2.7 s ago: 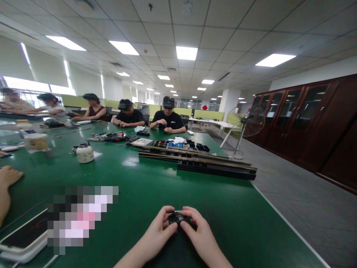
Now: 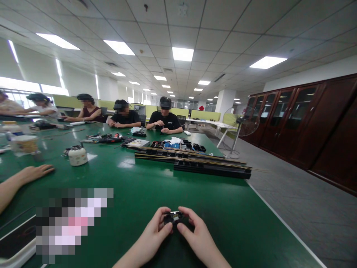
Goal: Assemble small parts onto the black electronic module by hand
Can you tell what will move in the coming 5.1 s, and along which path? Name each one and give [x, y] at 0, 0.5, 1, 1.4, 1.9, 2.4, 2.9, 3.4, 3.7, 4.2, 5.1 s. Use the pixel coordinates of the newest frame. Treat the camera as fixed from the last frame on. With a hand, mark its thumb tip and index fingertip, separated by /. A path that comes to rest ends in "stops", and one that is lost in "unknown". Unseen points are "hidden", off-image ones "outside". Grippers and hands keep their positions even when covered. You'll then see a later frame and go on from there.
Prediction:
small silver metal part: [175, 218] [175, 216] [175, 215] [175, 215] [176, 214] [176, 214] [177, 216] [176, 218] [176, 219] [176, 219] [209, 199]
left hand: [172, 223]/[173, 213] [172, 223]/[174, 212] [173, 222]/[175, 214] [170, 220]/[170, 206] [173, 221]/[173, 210] [174, 223]/[174, 216] [176, 228]/[173, 215] [174, 223]/[172, 211] stops
right hand: [180, 225]/[178, 209] [179, 222]/[176, 214] [179, 221]/[175, 218] [179, 220]/[176, 214] [181, 216]/[180, 208] [182, 215]/[182, 206] [179, 220]/[181, 207] [177, 223]/[177, 211] [176, 225]/[175, 214] [176, 222]/[175, 215] [206, 200]/[210, 195]

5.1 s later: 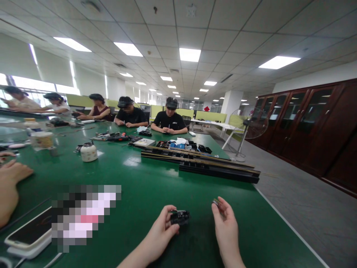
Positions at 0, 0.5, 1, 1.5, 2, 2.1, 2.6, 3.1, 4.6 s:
small silver metal part: [216, 202] [187, 213] [184, 224] [182, 217] stops
left hand: [180, 226]/[177, 211] [180, 228]/[178, 212] [180, 229]/[179, 215] [180, 221]/[179, 214] [180, 221]/[178, 210] [180, 221]/[179, 212] [180, 220]/[180, 218] [183, 226]/[180, 218] [183, 222]/[182, 222]
right hand: [213, 203]/[216, 197] [188, 220]/[186, 212] [186, 230]/[181, 223] [185, 227]/[183, 213] [188, 219]/[188, 209] [189, 218]/[189, 208] [189, 217]/[188, 208] [186, 220]/[184, 214] [191, 215]/[189, 207]

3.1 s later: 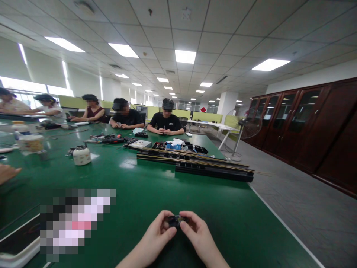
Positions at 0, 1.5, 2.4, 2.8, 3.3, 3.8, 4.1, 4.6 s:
small silver metal part: [180, 219] [179, 217] [179, 220] [179, 219] [178, 220] [178, 220] [178, 221] [186, 214]
right hand: [181, 222]/[179, 215] [186, 216]/[185, 209] [183, 219]/[181, 213] [181, 223]/[180, 215] [181, 223]/[178, 217] [181, 222]/[178, 216] [181, 223]/[178, 218] [187, 215]/[185, 209]

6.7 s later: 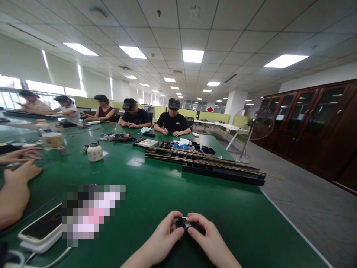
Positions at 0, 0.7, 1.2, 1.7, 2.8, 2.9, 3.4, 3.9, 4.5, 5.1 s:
small silver metal part: [187, 225] [187, 225] [187, 221] [187, 217] [187, 219] [187, 219] [188, 222] [187, 222] [187, 223] [211, 204]
right hand: [188, 228]/[186, 223] [188, 228]/[185, 221] [189, 226]/[187, 215] [192, 220]/[190, 211] [192, 219]/[188, 211] [191, 221]/[187, 212] [188, 226]/[186, 217] [187, 226]/[184, 219] [188, 225]/[184, 219] [211, 206]/[210, 199]

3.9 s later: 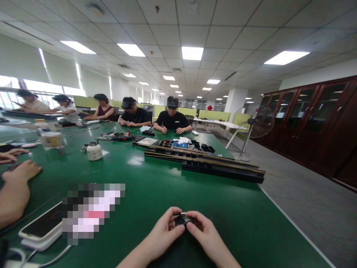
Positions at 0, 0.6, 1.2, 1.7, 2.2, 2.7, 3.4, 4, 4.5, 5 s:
small silver metal part: [187, 220] [187, 220] [210, 201] [212, 202] [186, 220] [185, 219] [185, 217] stops
left hand: [186, 227]/[184, 215] [185, 229]/[183, 215] [185, 229]/[183, 214] [184, 230]/[183, 214] [185, 230]/[184, 215] [186, 224]/[184, 216] [182, 219]/[182, 213] [183, 221]/[182, 213] stops
right hand: [187, 223]/[184, 216] [187, 222]/[184, 217] [211, 204]/[209, 196] [211, 205]/[211, 197] [188, 224]/[185, 215] [189, 227]/[185, 214] [188, 228]/[186, 210] [192, 217]/[189, 209] [193, 216]/[191, 207] [192, 216]/[189, 209]

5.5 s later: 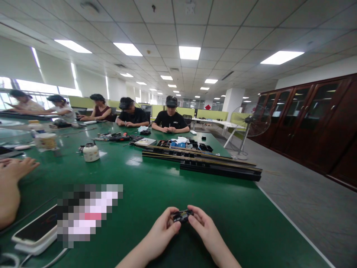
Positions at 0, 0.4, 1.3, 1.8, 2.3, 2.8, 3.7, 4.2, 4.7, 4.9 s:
small silver metal part: [184, 214] [184, 214] [184, 214] [184, 217] [184, 217] [184, 216] [184, 217] [185, 216] [198, 203] [209, 200]
right hand: [190, 215]/[186, 206] [190, 215]/[187, 207] [189, 216]/[187, 206] [186, 221]/[185, 209] [186, 221]/[184, 212] [186, 221]/[184, 212] [186, 221]/[183, 212] [185, 220]/[183, 214] [200, 206]/[199, 201] [209, 202]/[211, 197]

